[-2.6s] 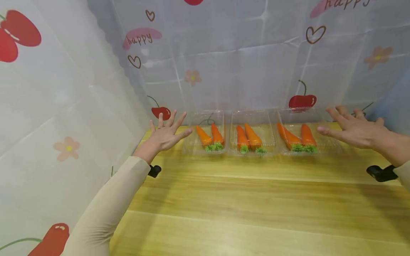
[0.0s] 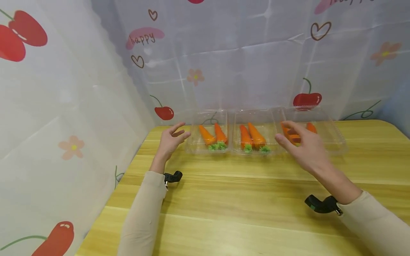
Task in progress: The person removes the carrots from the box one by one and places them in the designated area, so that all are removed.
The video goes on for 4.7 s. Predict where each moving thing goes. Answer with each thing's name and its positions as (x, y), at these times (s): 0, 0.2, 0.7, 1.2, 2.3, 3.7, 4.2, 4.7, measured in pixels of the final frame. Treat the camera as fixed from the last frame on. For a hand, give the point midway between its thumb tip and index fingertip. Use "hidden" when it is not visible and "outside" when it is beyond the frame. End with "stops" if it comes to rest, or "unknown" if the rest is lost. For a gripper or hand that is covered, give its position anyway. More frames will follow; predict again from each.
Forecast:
clear plastic clamshell box: (211, 133) (211, 133) (211, 133) (208, 134) (201, 140) (193, 150) (191, 157) (190, 160)
dark orange toy carrot: (220, 134) (220, 134) (220, 134) (218, 135) (209, 139) (197, 146) (195, 152) (191, 156)
light orange toy carrot: (208, 136) (208, 136) (208, 136) (205, 138) (197, 146) (191, 157) (190, 164) (188, 168)
left hand: (190, 128) (190, 129) (192, 131) (191, 133) (187, 143) (162, 154) (159, 167) (156, 174)
right hand: (280, 131) (272, 134) (250, 145) (227, 157) (208, 161) (211, 172) (217, 175) (221, 175)

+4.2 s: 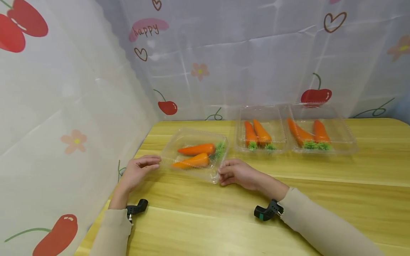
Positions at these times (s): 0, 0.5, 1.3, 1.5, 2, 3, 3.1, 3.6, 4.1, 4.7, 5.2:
dark orange toy carrot: (199, 149) (195, 153) (195, 153) (195, 153) (195, 153) (195, 153) (195, 153) (195, 153) (195, 153) (191, 159) (190, 161)
light orange toy carrot: (193, 161) (191, 166) (193, 166) (193, 166) (193, 166) (193, 166) (193, 166) (193, 166) (193, 166) (189, 174) (188, 174)
left hand: (162, 163) (159, 170) (159, 170) (160, 170) (159, 170) (155, 133) (155, 129) (160, 120) (166, 121) (168, 124) (170, 127)
right hand: (221, 173) (224, 173) (217, 182) (218, 181) (219, 179) (221, 137) (221, 131) (223, 114) (224, 110) (224, 115) (219, 121)

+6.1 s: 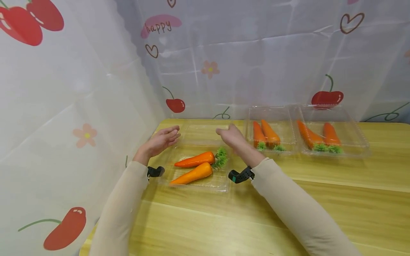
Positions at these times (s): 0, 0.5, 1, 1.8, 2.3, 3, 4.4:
dark orange toy carrot: (197, 160) (197, 160) (197, 160) (197, 160) (192, 165) (190, 166) (189, 142)
left hand: (179, 129) (173, 129) (166, 139) (170, 155) (170, 158) stops
right hand: (226, 127) (225, 125) (210, 131) (196, 147) (194, 154) (196, 163) (195, 145)

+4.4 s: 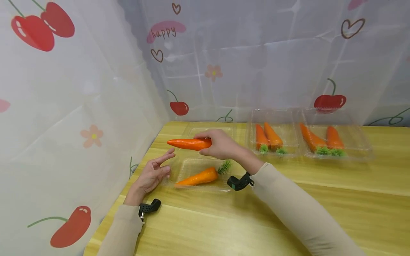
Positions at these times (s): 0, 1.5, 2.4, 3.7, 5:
dark orange toy carrot: (192, 144) (258, 140) (315, 136) (394, 142) (382, 150)
right hand: (198, 147) (260, 141) (315, 139) (398, 141) (395, 155)

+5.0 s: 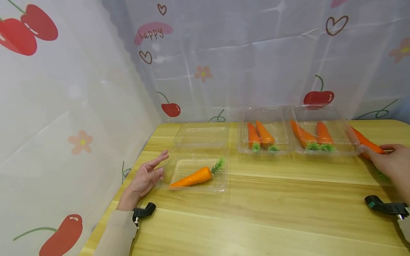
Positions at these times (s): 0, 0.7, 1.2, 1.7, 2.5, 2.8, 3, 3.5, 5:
right hand: (381, 148) (384, 143) (381, 131) (341, 118) (277, 131) (258, 142) (248, 148) (225, 159) (201, 174)

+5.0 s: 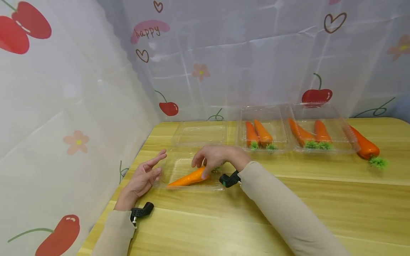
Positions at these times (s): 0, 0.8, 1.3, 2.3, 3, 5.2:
light orange toy carrot: (192, 178) (192, 177) (192, 166) (209, 144) (248, 140) (384, 132)
right hand: (199, 173) (200, 174) (200, 167) (217, 150) (256, 145) (397, 130)

